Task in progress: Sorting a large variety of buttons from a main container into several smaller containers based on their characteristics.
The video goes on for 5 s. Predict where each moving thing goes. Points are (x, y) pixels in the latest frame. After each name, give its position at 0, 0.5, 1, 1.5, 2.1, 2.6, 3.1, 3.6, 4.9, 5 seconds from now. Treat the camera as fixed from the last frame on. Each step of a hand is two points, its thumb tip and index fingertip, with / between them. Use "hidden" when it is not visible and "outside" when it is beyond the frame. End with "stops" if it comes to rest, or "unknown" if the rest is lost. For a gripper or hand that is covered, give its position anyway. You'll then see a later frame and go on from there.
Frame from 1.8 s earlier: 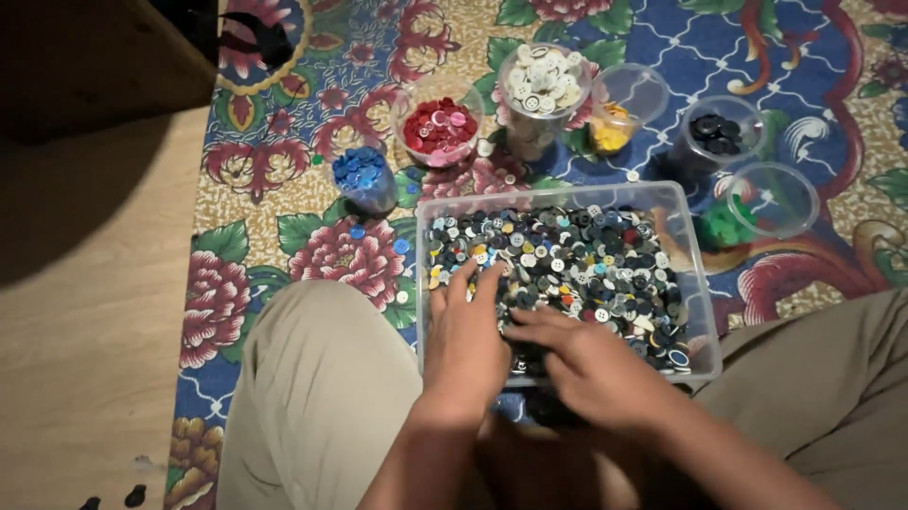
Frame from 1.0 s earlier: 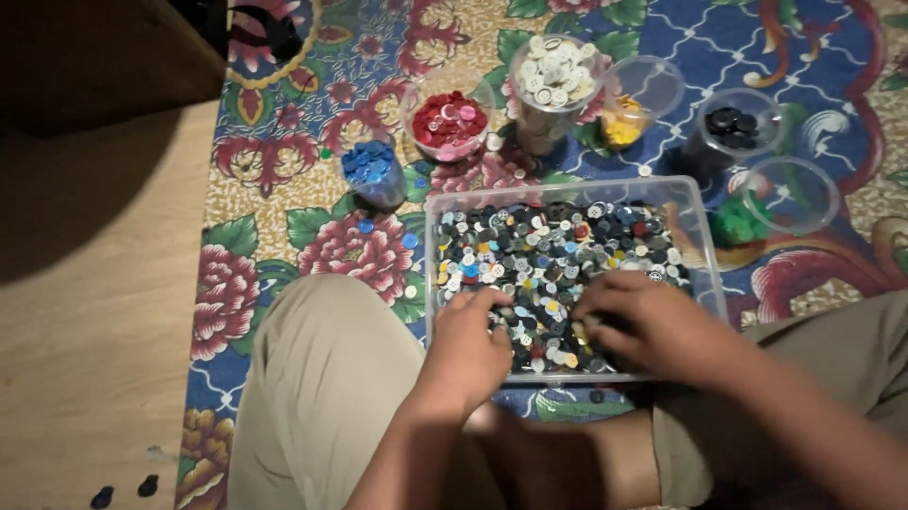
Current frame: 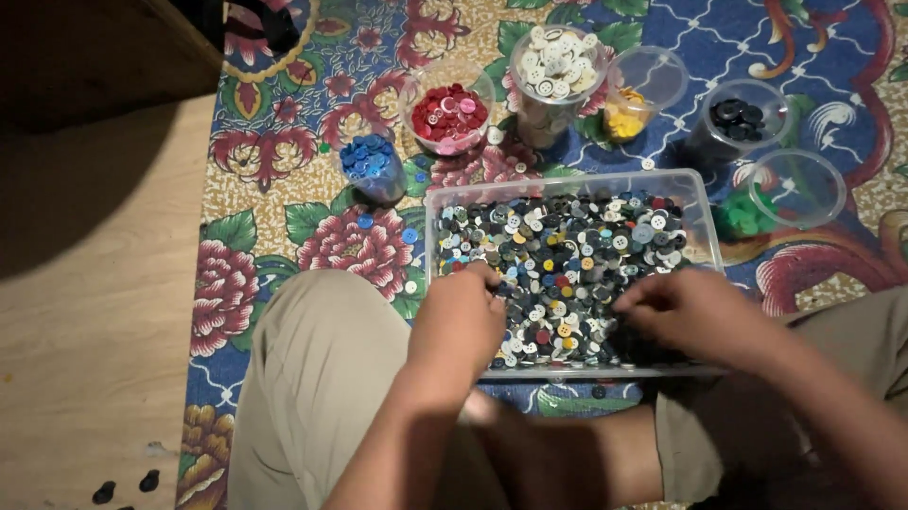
small yellow button: hidden hidden hidden (651, 284) (648, 305) (645, 323) (655, 332) hidden hidden hidden
left hand: (489, 305)/(491, 284) (498, 339)/(511, 319) (501, 346)/(515, 315) (526, 359)/(545, 342) (564, 349)/(566, 340) (572, 346)/(575, 325) (609, 341)/(614, 337) (552, 336)/(558, 321) (546, 304)/(510, 247) (566, 308)/(548, 253)
right hand: (640, 319)/(627, 318) (618, 337)/(588, 321) (602, 288)/(606, 279) (669, 287)/(640, 273) (593, 360)/(591, 351) (611, 342)/(632, 347) (623, 355)/(639, 356) (668, 309)/(694, 308) (643, 336)/(586, 287) (652, 328)/(600, 282)

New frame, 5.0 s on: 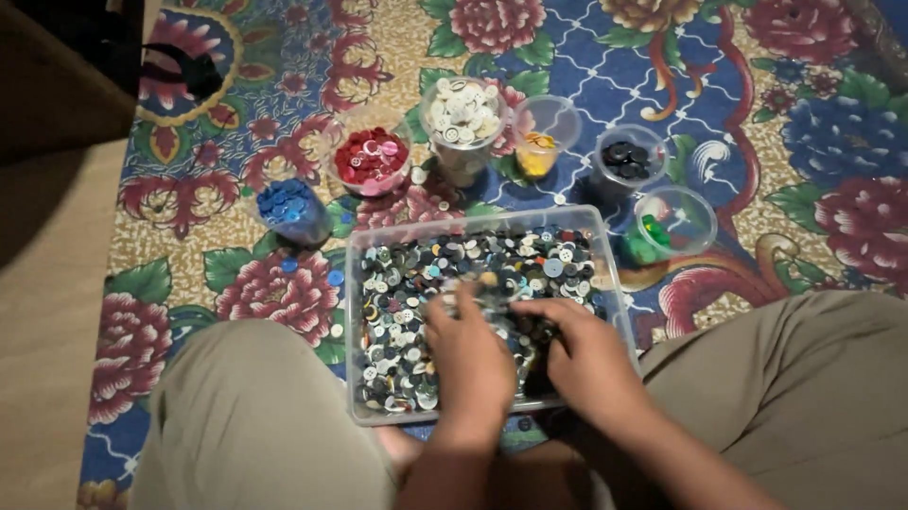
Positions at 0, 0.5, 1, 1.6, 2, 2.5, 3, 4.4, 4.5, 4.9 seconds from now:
left hand: (491, 336)/(473, 284) (439, 323)/(414, 264) (461, 353)/(455, 306) (426, 321)/(428, 303) (412, 322)/(388, 293) (395, 278)/(393, 266) (405, 271)/(404, 270) (421, 274)/(418, 262) (421, 273)/(415, 264) (417, 288)/(413, 278)
right hand: (566, 351)/(518, 310) (567, 354)/(528, 320) (541, 367)/(507, 326) (540, 366)/(514, 334) (537, 357)/(514, 329) (538, 349)/(519, 327) (537, 353)/(516, 329) (539, 311)/(526, 299) (545, 315)/(534, 301) (542, 318)/(522, 309)

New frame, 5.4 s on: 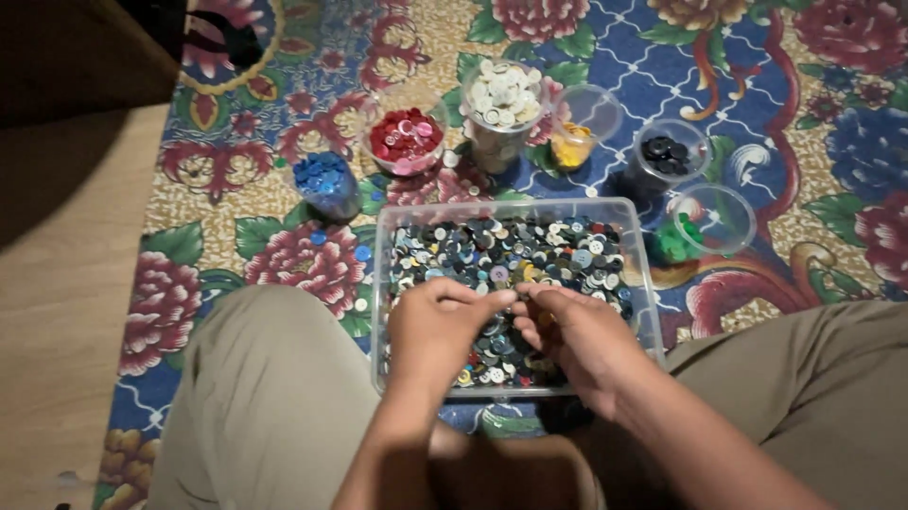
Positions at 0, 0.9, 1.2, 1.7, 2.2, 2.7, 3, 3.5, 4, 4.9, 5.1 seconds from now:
bright blue button: hidden hidden hidden hidden hidden (429, 269) (429, 269) (429, 269) (408, 254) (369, 228) hidden
left hand: (505, 307)/(478, 310) (495, 261)/(470, 248) (500, 286)/(482, 265) (489, 307)/(490, 294) (431, 303)/(452, 301) (410, 327)/(425, 324) (407, 297)/(420, 292) (428, 269)/(429, 256) (431, 287)/(440, 284) (373, 243)/(381, 241) (301, 174)/(304, 173)
right hand: (537, 294)/(521, 287) (671, 110)/(659, 122) (656, 181)/(637, 166) (578, 294)/(553, 257) (546, 327)/(497, 313) (496, 370)/(483, 353) (513, 365)/(504, 356) (546, 341)/(532, 326) (517, 319)/(494, 306) (478, 315)/(461, 305) (489, 341)/(465, 331)

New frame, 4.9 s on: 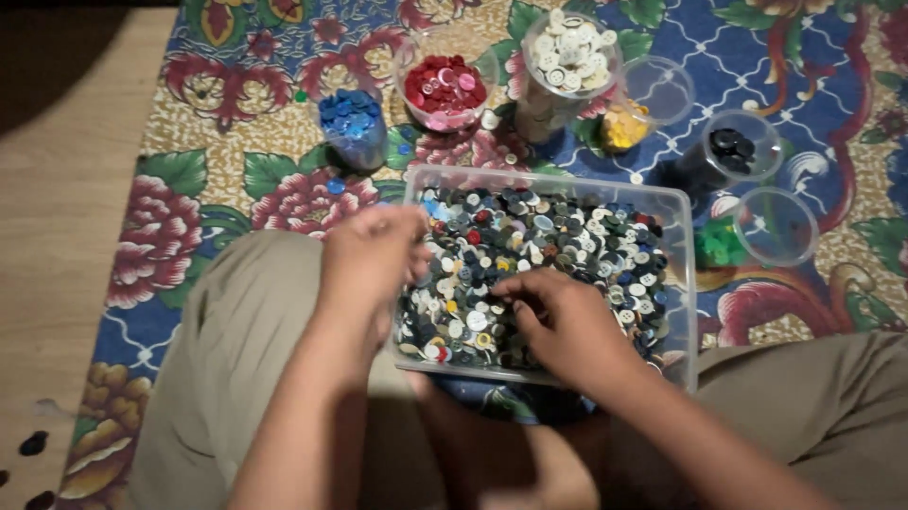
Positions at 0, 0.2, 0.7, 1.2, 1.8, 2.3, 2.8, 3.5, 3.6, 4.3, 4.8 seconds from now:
large cream button: hidden hidden hidden (563, 372) (561, 379) (654, 316) (609, 263) hidden hidden hidden hidden
left hand: (414, 220)/(420, 218) (338, 130)/(339, 129) (457, 270)/(453, 267) (504, 352)/(515, 340) (534, 367)/(531, 350) (533, 371)/(548, 374) (526, 355)/(536, 302) (526, 348)/(534, 304) (524, 337)/(526, 334) (523, 313)/(507, 299) (562, 319)/(543, 298)
right hand: (521, 312)/(501, 299) (527, 340)/(500, 326) (544, 345)/(524, 299) (627, 304)/(618, 286) (574, 379)/(577, 363) (659, 328)/(670, 319) (615, 254)/(597, 255) (600, 322)/(607, 284) (569, 335)/(589, 290) (619, 312)/(623, 288) (620, 319)/(625, 274)

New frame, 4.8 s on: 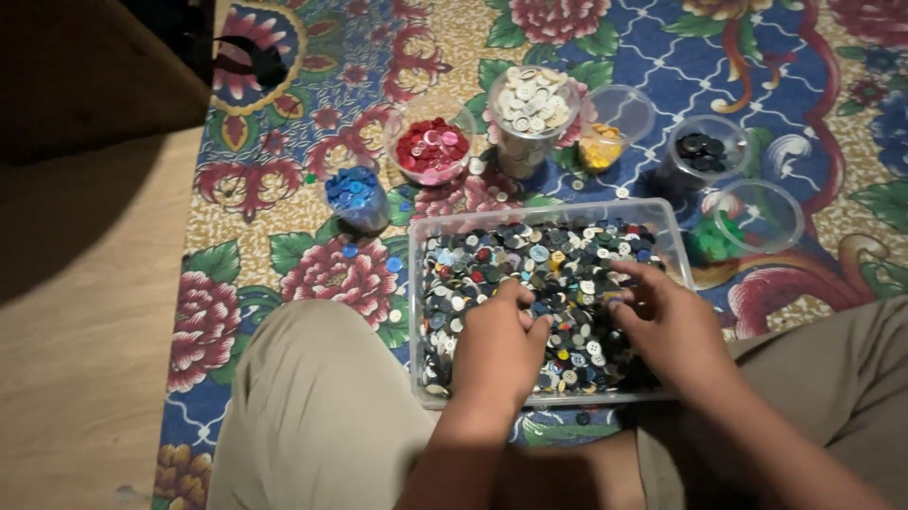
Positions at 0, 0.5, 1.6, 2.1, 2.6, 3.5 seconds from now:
dark blue button: (643, 255) (632, 257) (571, 285) (537, 296) (534, 296) (527, 297)
left hand: (547, 324)/(531, 309) (537, 339)/(530, 319) (562, 297)/(558, 289) (531, 301)/(530, 294) (530, 297)/(534, 293) (523, 300)/(510, 290)
right hand: (612, 317)/(610, 273) (639, 270)/(644, 271) (572, 294)/(545, 266) (622, 244)/(627, 223) (604, 257)/(600, 253) (575, 278)/(571, 264)

